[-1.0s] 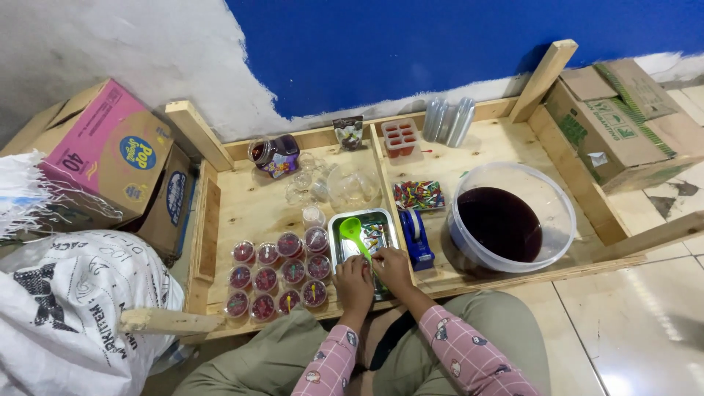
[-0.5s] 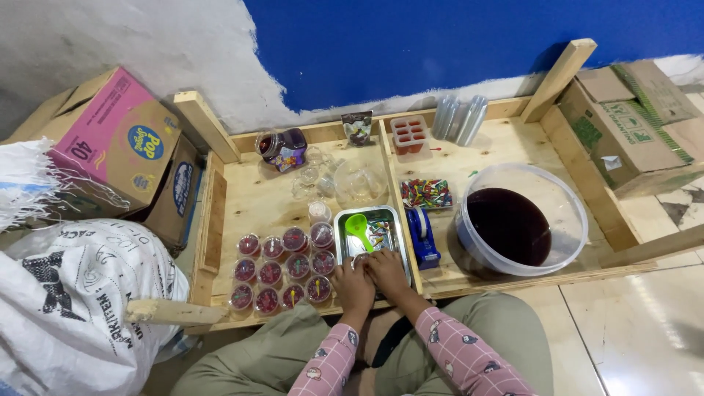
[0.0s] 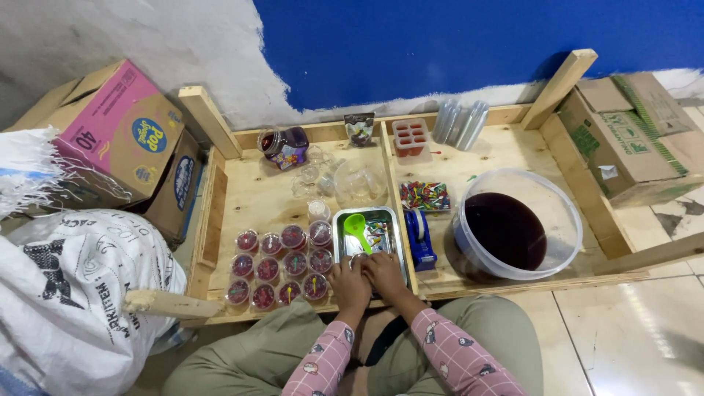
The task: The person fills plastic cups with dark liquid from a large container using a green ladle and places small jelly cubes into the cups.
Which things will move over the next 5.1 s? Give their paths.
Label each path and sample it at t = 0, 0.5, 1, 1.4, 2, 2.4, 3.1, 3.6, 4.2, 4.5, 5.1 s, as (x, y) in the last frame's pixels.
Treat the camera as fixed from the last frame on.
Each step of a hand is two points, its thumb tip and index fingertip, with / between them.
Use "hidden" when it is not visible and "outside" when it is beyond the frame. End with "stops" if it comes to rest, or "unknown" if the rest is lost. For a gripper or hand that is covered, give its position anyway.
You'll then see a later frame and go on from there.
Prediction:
strip of clear tape: hidden hidden hidden hidden hidden hidden (418, 261) (372, 264) hidden hidden hidden
left hand: (361, 274)/(363, 260) (375, 268)/(379, 255) (432, 265)/(428, 246) (438, 263)/(436, 252) (435, 280)/(435, 267) (435, 282)/(433, 267) (410, 275)/(411, 261) (374, 271)/(371, 264) (369, 265)/(367, 263) (367, 262)/(364, 260) (369, 282)/(366, 274)
right hand: (361, 271)/(363, 264) (418, 251)/(420, 248) (431, 252)/(433, 251) (434, 253)/(438, 254) (433, 263)/(440, 268) (433, 267)/(439, 268) (428, 257)/(430, 262) (375, 267)/(376, 263) (370, 269)/(370, 261) (369, 263)/(370, 260) (376, 261)/(379, 261)

